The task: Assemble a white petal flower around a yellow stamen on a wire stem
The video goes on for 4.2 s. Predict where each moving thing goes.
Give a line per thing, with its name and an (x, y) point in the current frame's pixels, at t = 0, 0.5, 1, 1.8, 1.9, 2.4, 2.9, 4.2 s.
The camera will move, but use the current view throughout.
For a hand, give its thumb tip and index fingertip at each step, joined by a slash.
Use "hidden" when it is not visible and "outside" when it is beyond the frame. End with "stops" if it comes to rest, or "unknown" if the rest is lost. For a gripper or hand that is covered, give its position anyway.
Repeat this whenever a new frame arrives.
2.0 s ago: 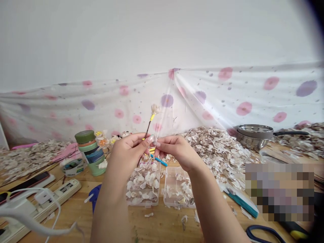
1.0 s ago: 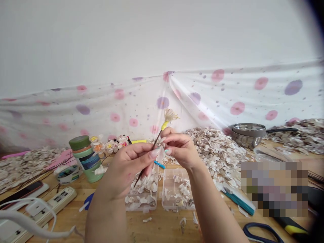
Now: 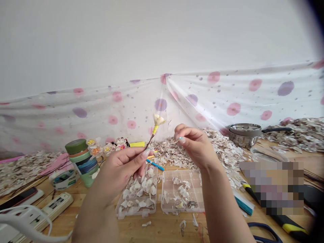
white flower with yellow stamen on wire stem: (155, 130) (162, 141) (165, 144) (167, 146) (167, 147) (166, 146) (166, 128) (174, 130)
white petal: (175, 141) (181, 135) (173, 136) (174, 134) (174, 134) (175, 133) hidden hidden
left hand: (152, 152)/(146, 166) (153, 159)/(149, 168) (158, 162)/(147, 177) (159, 163)/(154, 177) (159, 164)/(154, 178) (159, 162)/(154, 174) (166, 147)/(165, 152) (168, 149)/(166, 167)
right hand: (176, 141)/(179, 140) (185, 136)/(189, 141) (174, 140)/(179, 144) (175, 138)/(180, 142) (176, 138)/(180, 142) (176, 134)/(178, 135) (180, 132)/(178, 130) (176, 127)/(168, 130)

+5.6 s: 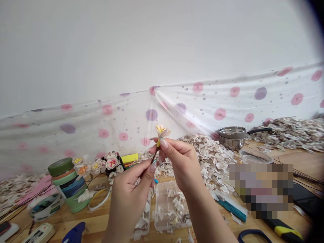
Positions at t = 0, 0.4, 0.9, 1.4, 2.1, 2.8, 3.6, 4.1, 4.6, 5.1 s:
left hand: (154, 163)/(157, 174) (152, 164)/(155, 171) (152, 164)/(154, 156) (157, 167)/(159, 173) (158, 168)/(160, 185) (157, 168)/(158, 186) (161, 169)/(154, 193) (158, 172)/(155, 192) (162, 170)/(157, 191) (159, 168)/(160, 177)
right hand: (159, 141)/(153, 150) (156, 149)/(152, 164) (157, 150)/(151, 160) (157, 149)/(151, 152) (160, 145)/(151, 146) (161, 152)/(156, 142) (160, 150)/(155, 142) (160, 148)/(154, 146) (158, 149)/(155, 144) (159, 148)/(154, 147)

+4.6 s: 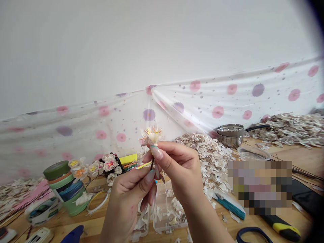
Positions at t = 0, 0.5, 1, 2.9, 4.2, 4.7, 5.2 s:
white flower with yellow stamen on wire stem: (153, 147) (152, 147) (148, 149) (128, 171) (145, 161) (142, 155) (142, 153)
left hand: (156, 172)/(151, 194) (153, 170)/(155, 179) (150, 167)/(153, 169) unknown
right hand: (150, 151)/(146, 146) (151, 150)/(145, 149) (143, 157)/(142, 158) (135, 180)/(123, 169) (151, 166)/(134, 163) (150, 165)/(139, 164) (148, 161)/(142, 160)

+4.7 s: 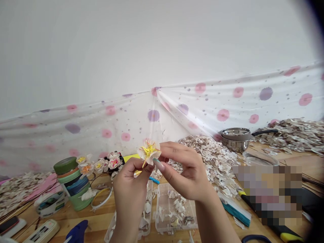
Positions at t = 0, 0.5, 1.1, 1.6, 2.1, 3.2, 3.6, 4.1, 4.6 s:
white flower with yellow stamen on wire stem: (149, 155) (149, 152) (149, 150) (150, 162) (153, 170) (153, 175) (145, 177) (149, 154) (151, 165)
left hand: (152, 160)/(147, 165) (154, 160)/(148, 169) (151, 161)/(149, 168) (139, 163)/(143, 168) (150, 170)/(161, 171) (141, 169)/(142, 175) (141, 166)/(143, 169) (157, 166)/(152, 170) (153, 168)/(151, 171)
right hand: (158, 163)/(147, 162) (155, 160)/(150, 159) (153, 156)/(150, 159) (153, 166)/(148, 166) (159, 172)/(150, 171) (158, 166)/(148, 168) (174, 154)/(161, 155) (179, 138)/(173, 127) (194, 132)/(192, 128)

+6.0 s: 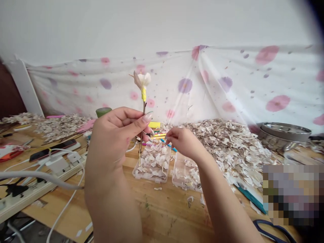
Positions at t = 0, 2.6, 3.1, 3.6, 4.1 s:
white flower with yellow stamen on wire stem: (144, 96) (156, 100) stops
blue hot glue gun: hidden (211, 114) (191, 125) (193, 124) (194, 123)
left hand: (152, 118)/(145, 118) (162, 118)/(157, 124) (160, 116)/(155, 124) (162, 115)/(156, 124) (163, 115)/(157, 124)
right hand: (170, 139)/(166, 143) (184, 111)/(186, 119) (177, 122)/(186, 137) (177, 121)/(183, 136) (178, 120)/(186, 135)

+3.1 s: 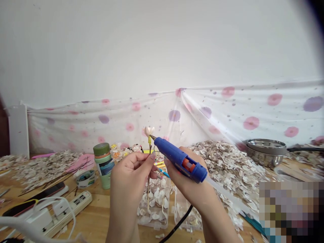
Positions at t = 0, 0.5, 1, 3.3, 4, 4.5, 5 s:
white flower with yellow stamen on wire stem: (150, 142) (150, 142) (151, 142) (133, 139) (138, 139) (140, 139) (170, 163)
blue hot glue gun: (180, 159) (181, 158) (182, 157) (127, 215) stops
left hand: (155, 154)/(152, 160) (156, 153)/(152, 161) (157, 152)/(153, 160) (141, 154)/(138, 157) (143, 154)/(142, 156) (144, 155)/(142, 157) (159, 174)/(159, 179)
right hand: (168, 159)/(177, 171) (168, 158)/(175, 170) (169, 157)/(177, 169) (142, 197)/(146, 190) (149, 218)/(152, 210) (149, 210)/(152, 205) (195, 177)/(194, 182)

